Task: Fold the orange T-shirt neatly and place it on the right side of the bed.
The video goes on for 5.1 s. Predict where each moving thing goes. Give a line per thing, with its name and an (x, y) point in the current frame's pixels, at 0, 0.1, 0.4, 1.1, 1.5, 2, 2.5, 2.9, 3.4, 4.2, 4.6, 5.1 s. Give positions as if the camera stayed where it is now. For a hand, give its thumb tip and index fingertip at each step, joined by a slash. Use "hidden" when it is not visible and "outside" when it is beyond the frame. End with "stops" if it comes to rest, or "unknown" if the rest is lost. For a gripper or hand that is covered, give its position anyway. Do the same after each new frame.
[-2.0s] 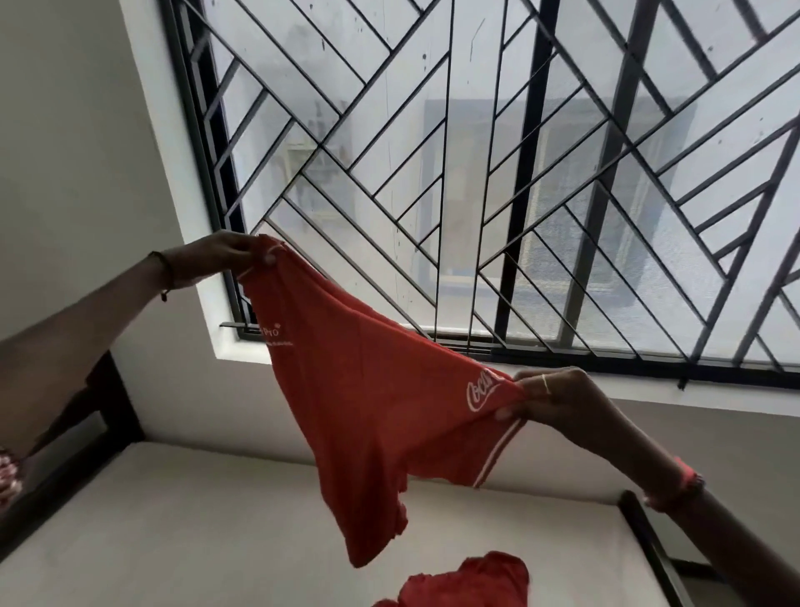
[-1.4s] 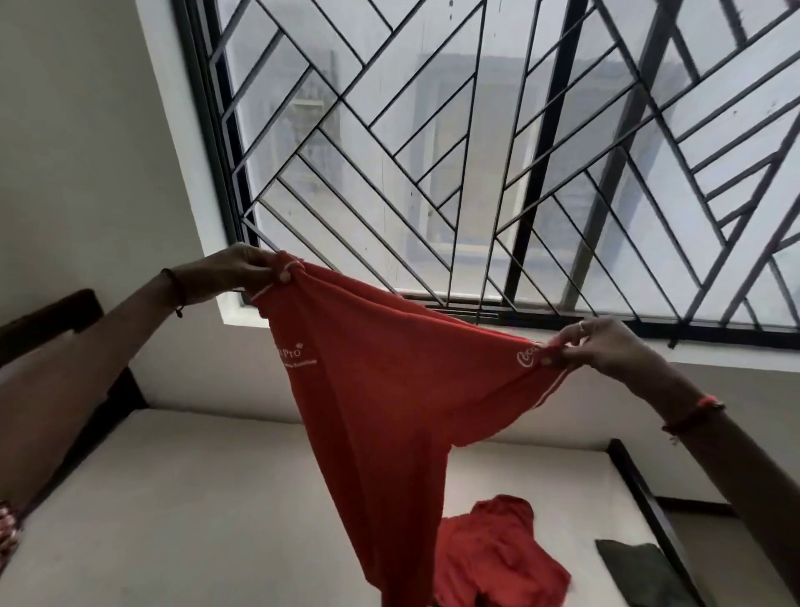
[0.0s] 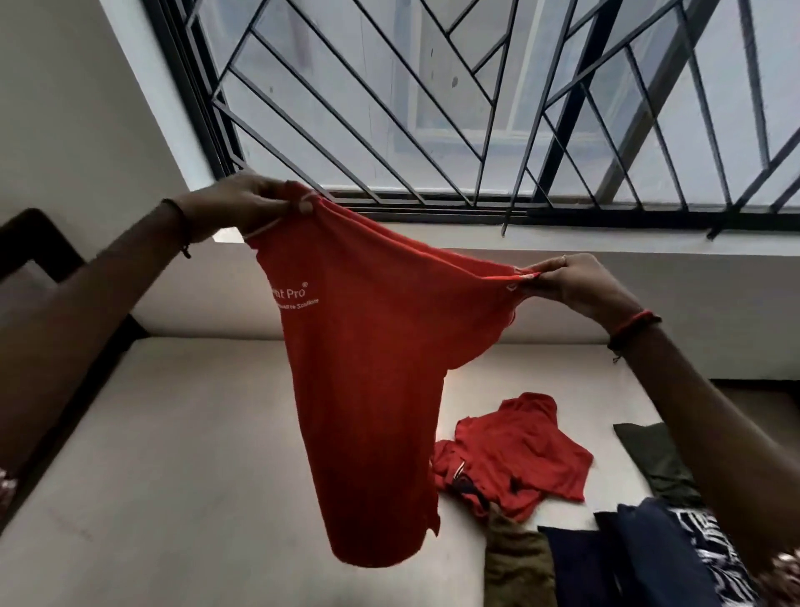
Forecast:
orange polo T-shirt with white logos: (372, 363) (381, 361) (402, 297) (376, 449) (367, 501) (361, 470) (363, 467) (362, 461) (363, 471) (357, 504) (368, 488) (372, 487)
left hand: (313, 215)/(320, 207) (328, 228)/(336, 225) (308, 208)/(325, 199) (289, 525)/(299, 499) outside outside outside outside outside (323, 581)/outside (324, 582)/(334, 593) outside/(334, 602)
right hand: (530, 286)/(521, 279) (521, 282)/(510, 277) (527, 252)/(518, 243) (467, 525)/(449, 519) outside (373, 473)/(369, 469) (342, 454)/(334, 455) (320, 517)/(312, 496) outside outside (353, 553)/(353, 547) (344, 536)/(360, 525)

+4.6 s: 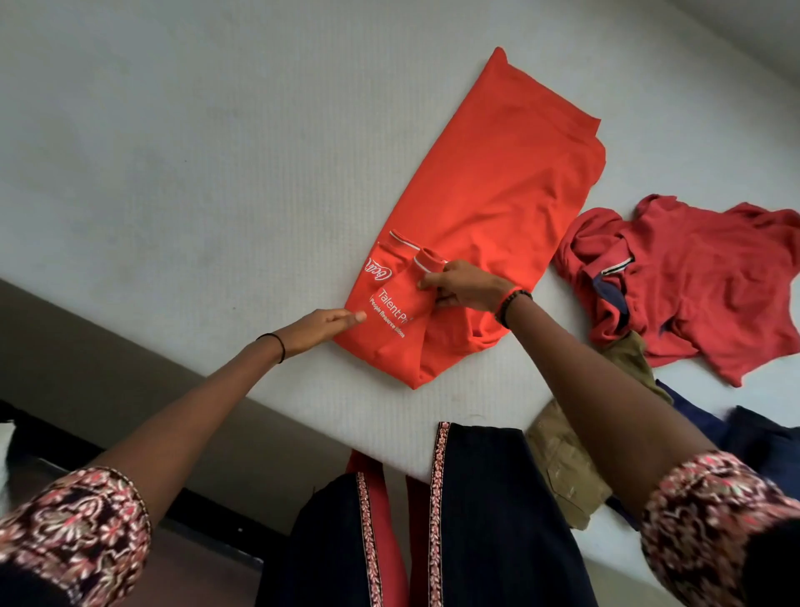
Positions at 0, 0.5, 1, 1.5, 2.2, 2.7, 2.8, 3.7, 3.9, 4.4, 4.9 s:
orange polo T-shirt with white logos: (481, 219) (482, 220) (477, 219) (480, 220) (476, 237) (485, 221) (484, 221) (486, 213) (485, 212) (471, 255) (478, 227)
left hand: (368, 312)/(372, 319) (362, 332)/(366, 325) (352, 326)/(350, 321) (390, 288)/(436, 269) (414, 273)/(426, 286) (409, 222)/(416, 227) (409, 221)/(420, 247) (402, 285)/(451, 247) (396, 287)/(443, 243) (424, 301)/(445, 254) (463, 166)/(448, 152)
right hand: (415, 289)/(417, 283) (411, 263)/(440, 263) (408, 268)/(424, 263) (368, 380)/(392, 317) (392, 380)/(389, 329) (493, 266)/(472, 274) (495, 250)/(483, 258) (448, 314)/(457, 256) (451, 312)/(456, 251) (470, 326)/(461, 276) (544, 207)/(533, 196)

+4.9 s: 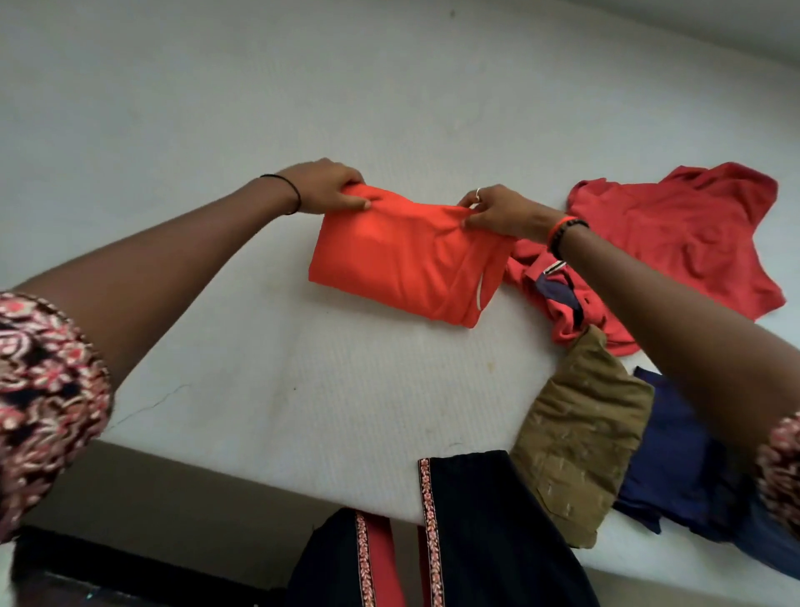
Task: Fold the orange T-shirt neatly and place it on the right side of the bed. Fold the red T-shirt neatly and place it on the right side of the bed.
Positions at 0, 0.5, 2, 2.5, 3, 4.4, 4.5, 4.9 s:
orange polo T-shirt with white logos: (406, 257) (408, 247) (394, 219) (407, 216) (523, 331) (548, 428) (579, 431) (579, 431)
red polo T-shirt with navy placket: (669, 244) (669, 244) (669, 244) (669, 244) (669, 244) (669, 244) (669, 244) (656, 256)
left hand: (370, 204)/(359, 191) (326, 278)/(336, 298) (358, 221)/(354, 225) (373, 213)/(395, 206) (440, 290)/(461, 297) (448, 358)/(433, 342) (463, 325)/(459, 320) (568, 279)/(535, 285)
right hand: (465, 223)/(455, 213) (419, 228)/(432, 188) (401, 225)/(431, 200) (412, 224)/(414, 221) (474, 369)/(463, 342) (517, 444)/(522, 451) (563, 409)/(557, 414) (575, 299)/(591, 281)

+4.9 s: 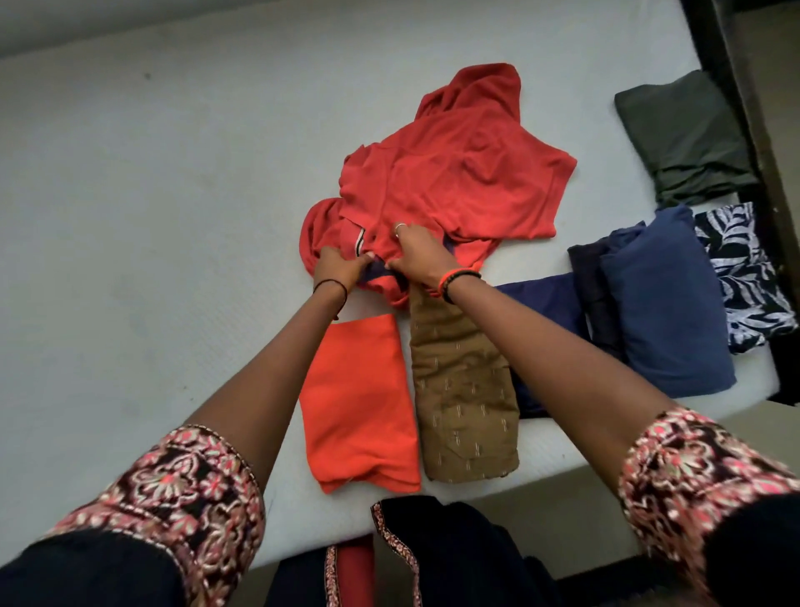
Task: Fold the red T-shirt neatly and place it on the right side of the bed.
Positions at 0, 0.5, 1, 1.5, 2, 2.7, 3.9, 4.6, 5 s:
red polo T-shirt with navy placket: (444, 185) (449, 181) outside hidden hidden hidden hidden hidden hidden
left hand: (372, 252)/(353, 271) (316, 182)/(318, 181) unknown
right hand: (389, 265)/(399, 240) (436, 179)/(440, 153) unknown

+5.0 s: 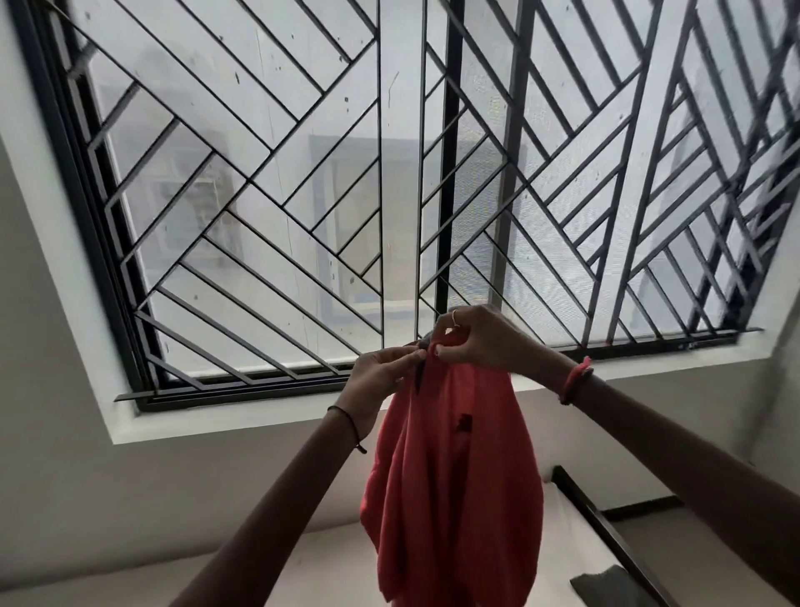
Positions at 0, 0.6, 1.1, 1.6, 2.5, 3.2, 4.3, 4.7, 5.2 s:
red polo T-shirt with navy placket: (455, 482) (445, 474) (429, 475) (433, 483) (422, 490) (421, 490) (436, 500) (442, 519) (437, 529)
left hand: (423, 356)/(427, 354) (419, 342)/(419, 341) (415, 341)/(416, 341) (408, 349)/(405, 348) (409, 346)/(408, 345) (408, 349)/(413, 350) (390, 327)/(405, 313) (431, 375)/(447, 369) (415, 330)/(448, 384)
right hand: (436, 350)/(432, 347) (427, 336)/(423, 335) (422, 334)/(408, 335) (414, 341)/(400, 339) (419, 345)/(414, 341) (421, 348)/(419, 335) (425, 382)/(413, 381) (455, 390)/(437, 386) (454, 403)/(450, 402)

